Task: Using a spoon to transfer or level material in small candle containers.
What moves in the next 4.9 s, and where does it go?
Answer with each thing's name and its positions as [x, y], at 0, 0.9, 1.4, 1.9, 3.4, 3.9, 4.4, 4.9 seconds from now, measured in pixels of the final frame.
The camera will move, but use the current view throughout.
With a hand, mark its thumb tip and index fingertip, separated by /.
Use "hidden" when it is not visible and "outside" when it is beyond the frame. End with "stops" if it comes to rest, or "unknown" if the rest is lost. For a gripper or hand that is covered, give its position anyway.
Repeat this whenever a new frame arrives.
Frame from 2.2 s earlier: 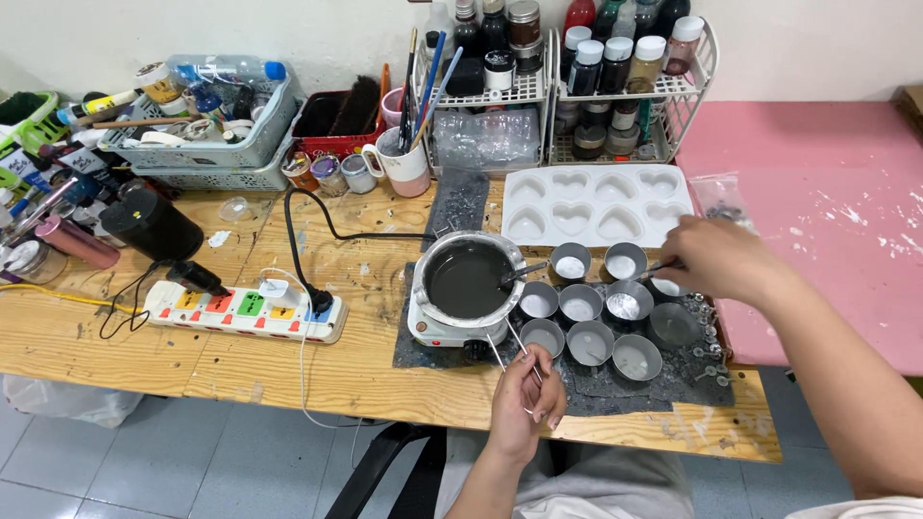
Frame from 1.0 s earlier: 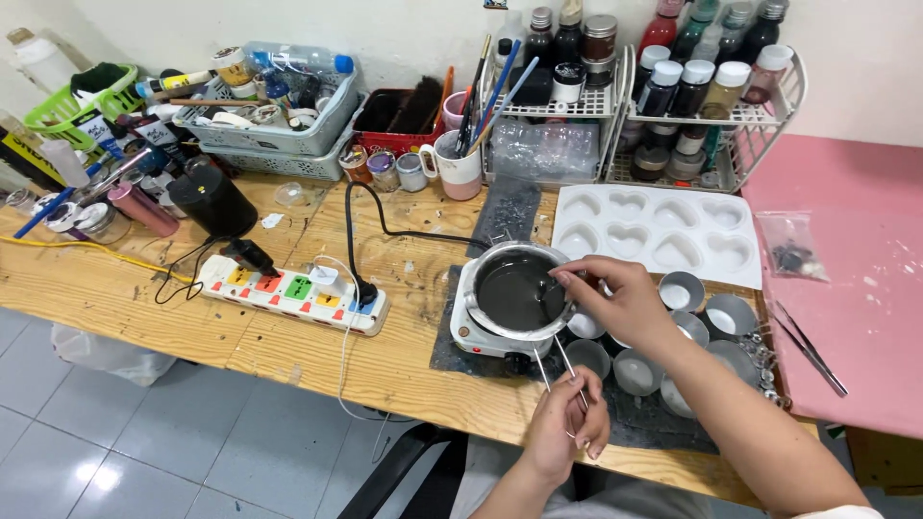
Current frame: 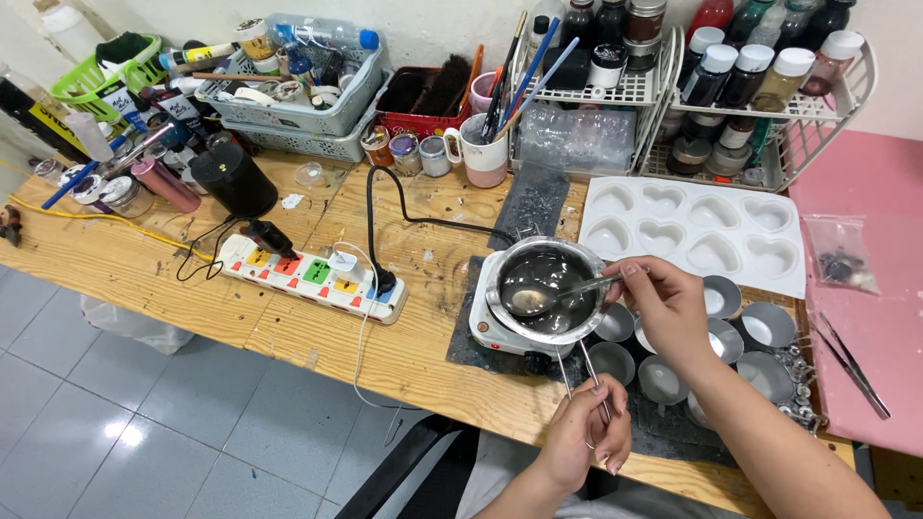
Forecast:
metal spoon: [568, 293] [574, 291] [582, 280] [584, 287] [576, 286] [584, 279] [588, 276] [581, 307]
right hand: [628, 268]/[608, 272] [621, 270]/[603, 272] [630, 281]/[620, 278] [612, 271]/[598, 277] [624, 263]/[606, 268] [639, 258]/[622, 261] [647, 255]/[629, 257] [618, 314]/[613, 305]

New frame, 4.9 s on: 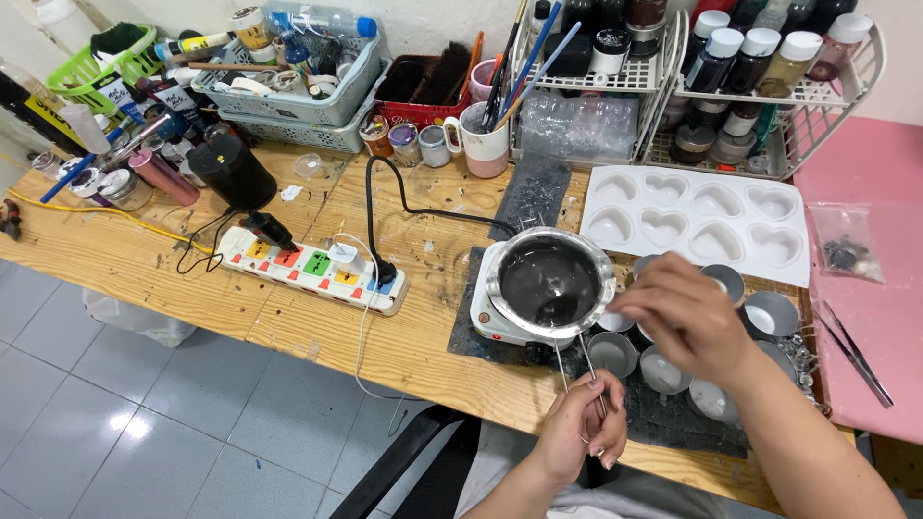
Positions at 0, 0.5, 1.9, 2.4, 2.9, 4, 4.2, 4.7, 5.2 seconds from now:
metal spoon: [584, 301] [588, 286] [549, 287] [550, 309] [553, 321] [576, 288] [660, 276] [918, 376] [905, 364]
steel melting pot with wire handle: [549, 283] [543, 282] [530, 281] stops
left hand: [593, 378]/[613, 405] [590, 376]/[608, 401] [579, 373]/[601, 395] [576, 368]/[601, 393] [576, 365]/[605, 388] [578, 371]/[599, 392] [570, 371]/[592, 395] stops
right hand: [622, 308]/[617, 299] [613, 276]/[604, 278] [600, 296]/[587, 292] [595, 335]/[589, 329] [589, 358]/[584, 349] [652, 264]/[631, 268] [763, 258]/[737, 269] outside outside

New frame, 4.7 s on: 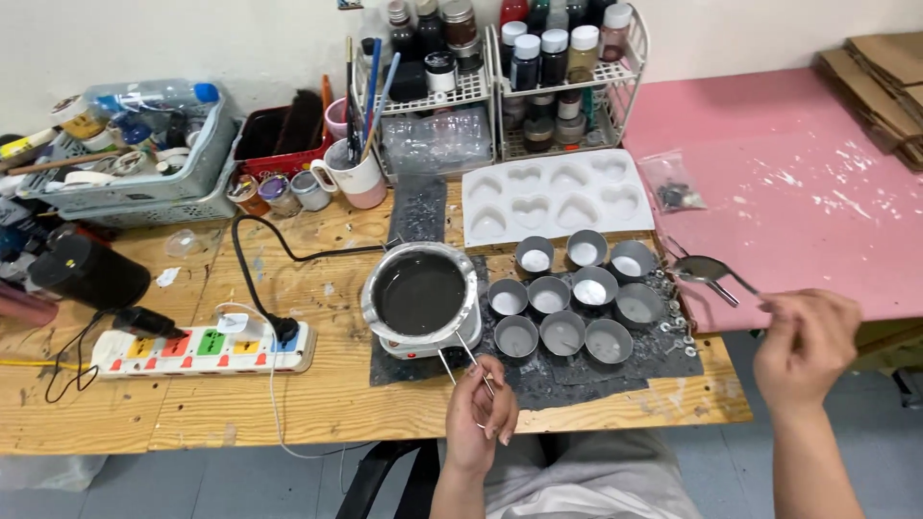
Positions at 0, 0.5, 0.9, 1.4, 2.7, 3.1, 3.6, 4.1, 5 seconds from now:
metal spoon: [733, 277] [720, 271] [494, 263] [465, 288] [454, 298] [458, 298] [464, 293] [457, 292] [470, 296]
right hand: [784, 303]/[767, 308] [777, 300]/[759, 302] [564, 283]/[552, 280] [485, 267]/[473, 273] [495, 269]/[481, 275] [502, 296]/[491, 294] [487, 279]/[477, 280] [503, 265]/[491, 268] [498, 275]/[485, 279]

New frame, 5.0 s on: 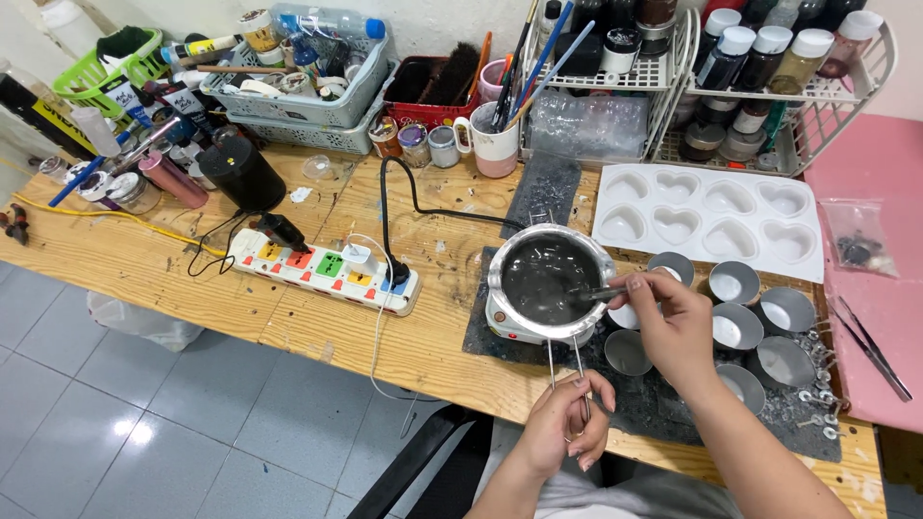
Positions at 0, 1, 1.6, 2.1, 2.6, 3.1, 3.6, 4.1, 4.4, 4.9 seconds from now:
metal spoon: [594, 296] [600, 300] [586, 300] [601, 308] [611, 312] [615, 315] [615, 323] [616, 324] [617, 326] [611, 303]
right hand: [633, 283]/[615, 282] [619, 309]/[612, 294] [651, 287]/[633, 285] [660, 314]/[648, 306] [671, 333]/[664, 326] [676, 340]/[671, 334] [669, 354]/[668, 351] [669, 357]/[667, 353] [668, 358]/[664, 354] [691, 305]/[674, 302]

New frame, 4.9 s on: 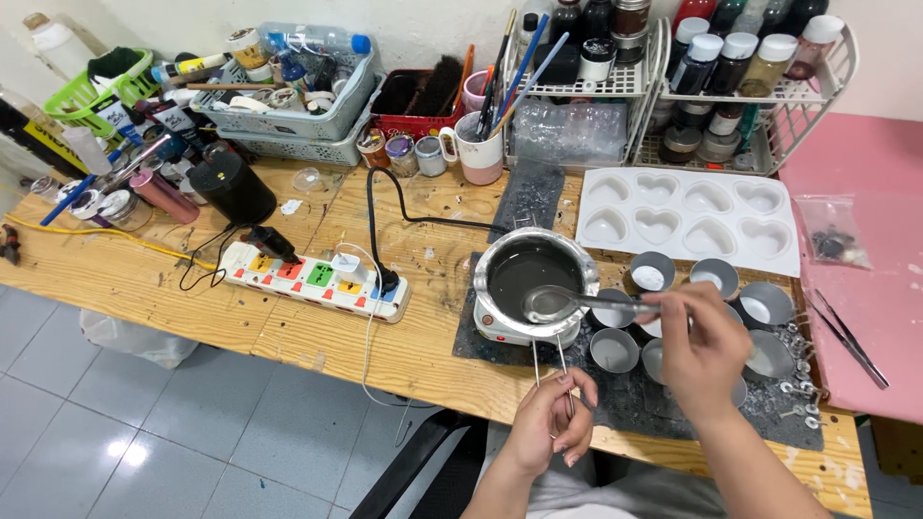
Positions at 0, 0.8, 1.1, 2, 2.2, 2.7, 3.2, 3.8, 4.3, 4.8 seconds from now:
metal spoon: [590, 301] [887, 374] [892, 362] [577, 305] [565, 301] [565, 288] [583, 283] [572, 296] [553, 293] [563, 274]
right hand: [666, 299]/[650, 297] outside/[922, 426] outside [604, 292]/[590, 290] [615, 283]/[597, 286] [632, 280]/[614, 279] [659, 275]/[639, 275] [596, 292]/[588, 290] [619, 268]/[600, 271] [589, 280]/[580, 271]

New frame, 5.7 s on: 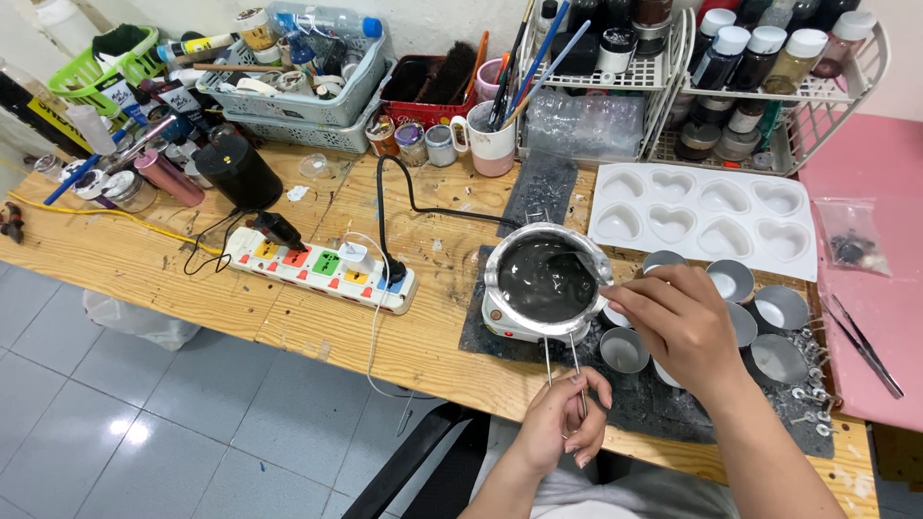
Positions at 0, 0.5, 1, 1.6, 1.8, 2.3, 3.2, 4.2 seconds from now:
metal spoon: [590, 278] [588, 298] [585, 286] [587, 295] [587, 297] [589, 284] [596, 284] [591, 290]
right hand: [614, 306]/[611, 290] [636, 281]/[618, 285] [648, 277]/[630, 278] [612, 294]/[606, 287] [622, 285]/[608, 284] [657, 273]/[642, 271] stops

